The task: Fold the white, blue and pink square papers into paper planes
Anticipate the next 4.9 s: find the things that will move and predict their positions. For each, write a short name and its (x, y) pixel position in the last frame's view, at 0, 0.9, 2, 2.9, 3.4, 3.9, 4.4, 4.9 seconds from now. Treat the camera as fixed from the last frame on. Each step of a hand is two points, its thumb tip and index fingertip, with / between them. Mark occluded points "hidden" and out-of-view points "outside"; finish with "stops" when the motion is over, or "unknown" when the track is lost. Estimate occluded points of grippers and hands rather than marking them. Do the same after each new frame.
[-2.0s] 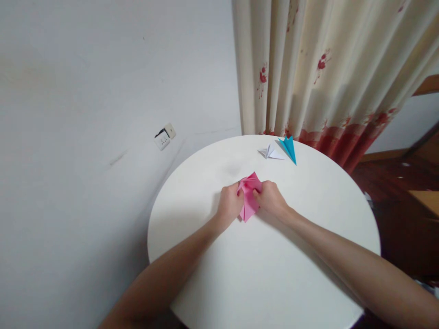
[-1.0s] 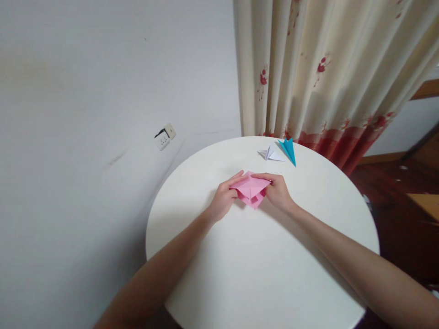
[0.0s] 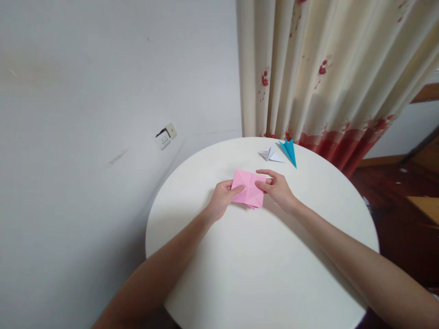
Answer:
pink folded paper: (249, 189) (250, 184) (244, 197) (250, 181) (248, 183) (248, 191) (252, 201) (256, 193)
left hand: (247, 186)/(247, 184) (246, 185)/(247, 185) (241, 182)/(242, 188) (242, 187)/(244, 179) (239, 181)/(241, 182) (244, 184)/(242, 180) (250, 192)/(249, 188) (244, 185)/(244, 184)
right hand: (255, 182)/(256, 173) (257, 180)/(257, 174) (250, 197)/(249, 183) (258, 178)/(255, 174) (260, 178)/(257, 176) (253, 185)/(253, 185) (251, 189)/(252, 194) (255, 182)/(256, 187)

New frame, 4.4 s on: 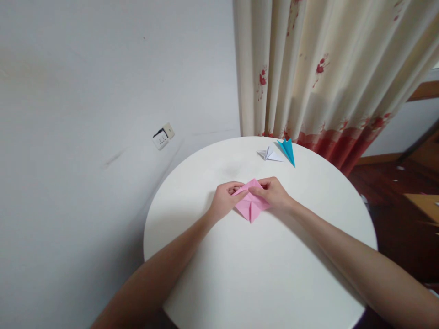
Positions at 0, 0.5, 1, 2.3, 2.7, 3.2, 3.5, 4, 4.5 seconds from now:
pink folded paper: (251, 201) (255, 193) (248, 187) (248, 199) (251, 200) (251, 197) (242, 184) (239, 199) (240, 198)
left hand: (249, 192)/(248, 188) (242, 185)/(243, 184) (241, 185)/(243, 182) (248, 192)/(248, 200) (251, 197)/(249, 203) (251, 193)/(250, 197) (243, 182)/(244, 187) (235, 177)/(239, 180) (240, 182)/(243, 184)
right hand: (250, 189)/(251, 194) (254, 182)/(255, 187) (255, 180)/(255, 173) (250, 187)/(254, 189) (254, 178)/(257, 192) (253, 178)/(250, 187) (247, 183)/(251, 197) (245, 195)/(253, 208) (246, 194)/(253, 207)

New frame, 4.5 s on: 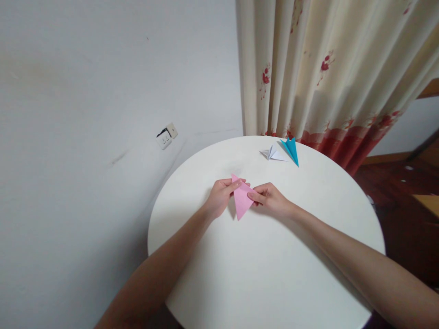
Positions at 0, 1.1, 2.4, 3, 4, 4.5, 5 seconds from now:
pink folded paper: (242, 197) (241, 199) (254, 177) (250, 183) (246, 181) (248, 183) (252, 187)
left hand: (243, 181)/(246, 183) (233, 175)/(237, 176) (252, 193)/(250, 199) (247, 184)/(255, 187) (246, 184)/(246, 178) (247, 189)/(249, 182) (246, 188)/(250, 184)
right hand: (249, 194)/(255, 206) (248, 196)/(254, 209) (259, 177)/(263, 191) (254, 183)/(260, 195) (259, 179)/(265, 175) (248, 186)/(251, 190) (255, 188)/(254, 199)

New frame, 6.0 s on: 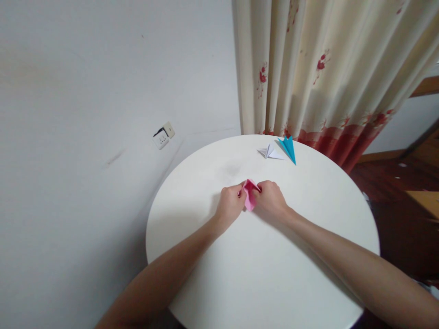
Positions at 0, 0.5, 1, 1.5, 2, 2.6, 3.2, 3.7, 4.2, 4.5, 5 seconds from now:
pink folded paper: (250, 194) (249, 183) (247, 184) (245, 183) (246, 187) (248, 199) (246, 196) (245, 195) (241, 188) (245, 188) (244, 185)
left hand: (243, 190)/(249, 194) (237, 186)/(240, 176) (237, 184)/(244, 178) (245, 185)/(237, 171) (249, 190)/(237, 171) (250, 191)/(248, 195) (247, 187)/(246, 193) (243, 184)/(241, 195) (236, 179)/(237, 187) (241, 183)/(241, 183) (238, 181)/(240, 182)
right hand: (255, 190)/(257, 200) (254, 185)/(268, 160) (260, 183)/(249, 177) (256, 181)/(251, 172) (250, 185)/(251, 186) (249, 187)/(251, 196) (248, 188)/(251, 195) (250, 183)/(252, 193) (249, 182)/(248, 188) (248, 183)/(252, 193) (252, 180)/(251, 191)

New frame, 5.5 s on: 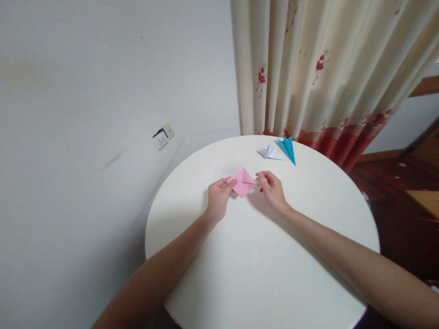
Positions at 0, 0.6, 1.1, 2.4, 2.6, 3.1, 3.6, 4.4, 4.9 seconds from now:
pink folded paper: (243, 182) (243, 179) (244, 180) (244, 178) (248, 176) (248, 176) (248, 180) (250, 194) (242, 183)
left hand: (238, 180)/(237, 179) (240, 182)/(239, 181) (243, 184)/(243, 182) (235, 178)/(239, 182) (239, 181)/(235, 170) (240, 184)/(240, 173) (242, 184)/(243, 180) (254, 195)/(256, 198) (244, 185)/(249, 187)
right hand: (258, 174)/(255, 178) (248, 188)/(252, 195) (251, 183)/(245, 180) (251, 181)/(251, 187) (254, 179)/(254, 181) (254, 180)/(257, 173) (255, 179)/(253, 177) (249, 182)/(250, 191) (247, 183)/(250, 194)

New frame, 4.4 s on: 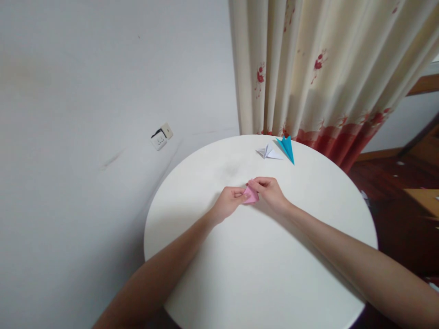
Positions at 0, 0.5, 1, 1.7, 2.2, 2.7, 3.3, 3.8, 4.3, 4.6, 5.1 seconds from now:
pink folded paper: (250, 194) (241, 183) (243, 185) (241, 195) (243, 188) (249, 181) (243, 193) (246, 184) stops
left hand: (253, 195)/(255, 197) (243, 184)/(248, 187) (244, 184)/(249, 191) (239, 181)/(241, 184) (246, 187)/(246, 198) (250, 192)/(249, 197) (234, 178)/(237, 181) (243, 184)/(251, 188) (244, 184)/(252, 187) (246, 185)/(251, 187) (243, 187)/(244, 180)
right hand: (249, 182)/(249, 190) (247, 183)/(249, 194) (247, 184)/(251, 195) (244, 193)/(249, 200) (247, 186)/(250, 196) (252, 180)/(254, 189) (246, 189)/(251, 199) (248, 183)/(250, 190) (250, 181)/(250, 188) (250, 181)/(250, 186) (248, 189)/(250, 186)

